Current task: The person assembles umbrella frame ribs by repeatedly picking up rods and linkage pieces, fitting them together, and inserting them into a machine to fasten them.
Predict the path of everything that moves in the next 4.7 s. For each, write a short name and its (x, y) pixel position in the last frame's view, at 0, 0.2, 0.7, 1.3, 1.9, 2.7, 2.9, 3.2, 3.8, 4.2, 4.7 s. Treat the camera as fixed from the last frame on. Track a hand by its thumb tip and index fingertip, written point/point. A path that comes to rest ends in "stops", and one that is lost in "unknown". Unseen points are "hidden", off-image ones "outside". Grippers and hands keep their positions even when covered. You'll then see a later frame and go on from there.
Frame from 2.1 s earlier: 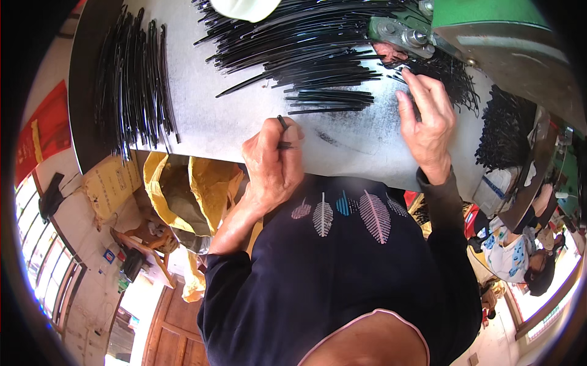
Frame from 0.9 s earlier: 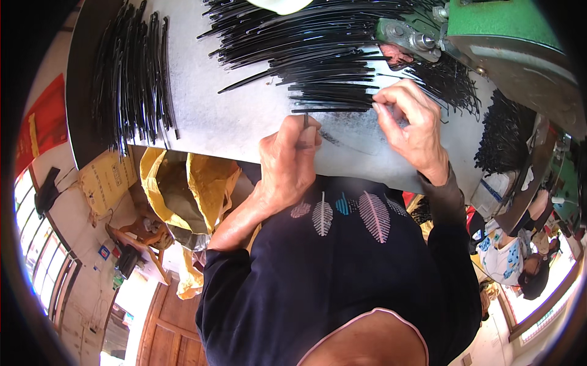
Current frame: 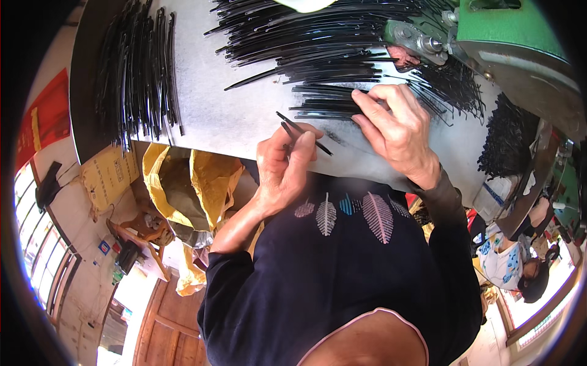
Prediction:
short black rod: (305, 133) (304, 132) (305, 130) (307, 130) (316, 129) (377, 64) (378, 59) (386, 58) (397, 55) (423, 64) (429, 55)
short black rod: (289, 132) (289, 130) (293, 128) (293, 126) (304, 121) (371, 79) (371, 77) (378, 79) (386, 83) (414, 83) (418, 72)
thin hooked wire link: hidden hidden hidden hidden hidden (406, 108) (402, 108) (410, 82) (408, 70) (433, 70) (434, 63)
left hand: (307, 135)/(318, 134) (308, 133)/(317, 134) (309, 132)/(319, 134) (311, 134)/(318, 139) (318, 127)/(319, 138) (362, 84)/(357, 79) (356, 76)/(361, 72) (361, 77)/(366, 69) (364, 79)/(374, 66) (381, 67)/(399, 51) (388, 59)/(402, 47)
right hand: (362, 119)/(358, 94) (363, 111)/(360, 87) (367, 105)/(365, 80) (423, 99)/(426, 95) (457, 135)/(469, 136) (410, 97)/(408, 89) (409, 101)/(413, 95) (402, 94)/(403, 87) (406, 83)/(403, 73) (423, 78)/(416, 71) (429, 66)/(417, 63)

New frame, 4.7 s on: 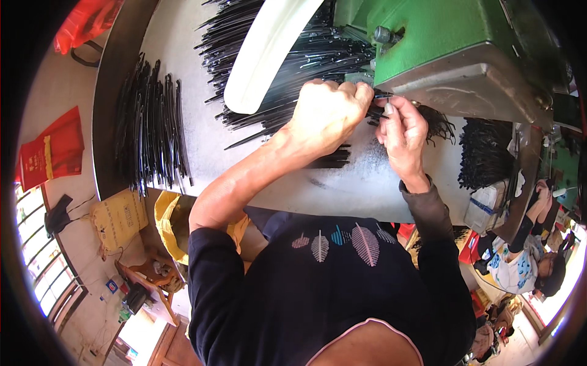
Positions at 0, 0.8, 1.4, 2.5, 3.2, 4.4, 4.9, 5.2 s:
short black rod: (378, 97) (357, 173) (368, 166) stops
short black rod: (374, 114) (368, 132) (363, 145) (370, 120) (381, 106) (370, 176) stops
short black rod: hidden hidden hidden hidden hidden (351, 108) (345, 91) (349, 92)
thin hooked wire link: (387, 102) (354, 177) (369, 175) stops
thin hooked wire link: hidden hidden (399, 120) (382, 115) (388, 103) (379, 190) stops
thin hooked wire link: hidden hidden hidden hidden hidden (390, 127) (377, 118) (377, 116)
left hand: (348, 109)/(357, 96) (332, 162)/(340, 158) (346, 148)/(355, 135) (350, 115)/(361, 100) (350, 109)/(361, 89) (357, 121)/(351, 124) (361, 93)/(359, 110) (363, 96)/(363, 113)
right hand: (385, 106)/(376, 106) (394, 134)/(394, 128) (404, 125)/(401, 116) (379, 120)/(377, 112) (389, 106)/(380, 109) (397, 134)/(398, 127) (377, 126)/(379, 117) (375, 123)/(376, 116)

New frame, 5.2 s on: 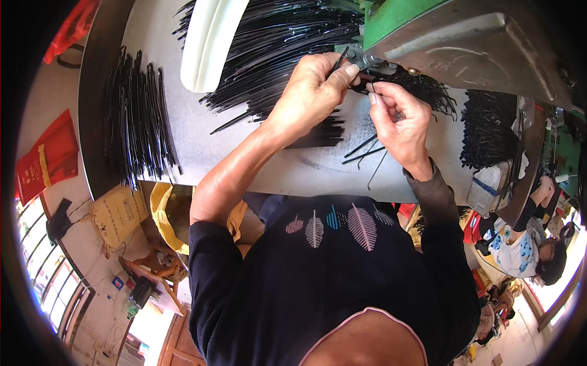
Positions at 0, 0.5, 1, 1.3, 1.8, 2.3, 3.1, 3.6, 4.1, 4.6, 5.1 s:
short black rod: (338, 62) (338, 61) (356, 50) (349, 54) (370, 124) (380, 154) stops
short black rod: hidden hidden hidden hidden hidden hidden (364, 80) (362, 67) (363, 73) (379, 64) (382, 63)
thin hooked wire link: (372, 89) (373, 83) (385, 72) (386, 73) (381, 123) (374, 162) stops
thin hooked wire link: hidden hidden hidden hidden hidden (401, 103) (363, 99) (368, 82) (370, 79) (387, 68) (386, 65)
left hand: (356, 68)/(357, 87) (357, 65)/(356, 85) (369, 62)/(364, 69) (369, 67)/(360, 81) (348, 133)/(348, 128) (371, 121)/(360, 108) (357, 86)/(366, 75) (355, 73)/(354, 78) (351, 79)/(353, 71) (360, 86)/(361, 67) (360, 92)/(366, 70)
right hand: (371, 98)/(371, 90) (373, 94)/(373, 88) (382, 81)/(380, 78) (388, 80)/(378, 85) (402, 114)/(404, 110) (407, 107)/(407, 99) (365, 106)/(366, 103) (368, 89)/(363, 84) (370, 87)/(364, 84) (387, 73)/(376, 73) (385, 69)/(374, 76)

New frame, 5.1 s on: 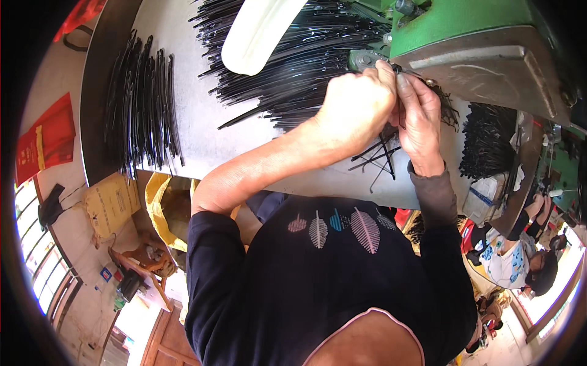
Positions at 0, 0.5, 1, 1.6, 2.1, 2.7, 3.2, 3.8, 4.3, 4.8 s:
short black rod: (396, 71) (354, 128) (373, 131) (404, 105) (400, 115) (400, 114) (408, 112) (405, 106) (379, 104) (371, 98)
long black umbrella rib: hidden (240, 126) (258, 112) (357, 77) (351, 85) (362, 78) (382, 74) (386, 73) (353, 91) (338, 95)
thin hooked wire link: (399, 74) (357, 142) (371, 122) (386, 100) (380, 108) (384, 106) (400, 93) (396, 93) (368, 108) (336, 126)
left hand: (372, 98)/(380, 76) (306, 86)/(310, 78) (339, 81)/(353, 61) (358, 80)/(364, 66) (355, 86)/(354, 79) (362, 81)/(366, 73) (379, 79)/(380, 72) (372, 89)/(375, 70) (339, 104)/(336, 117) (324, 99)/(333, 110)
right hand: (398, 78)/(387, 83) (362, 128)/(361, 122) (378, 138)/(378, 134) (385, 108)/(384, 101) (378, 119)/(377, 114) (382, 112)/(380, 108) (395, 105)/(391, 101) (393, 99)/(388, 98) (389, 94)/(375, 90) (381, 90)/(364, 87)

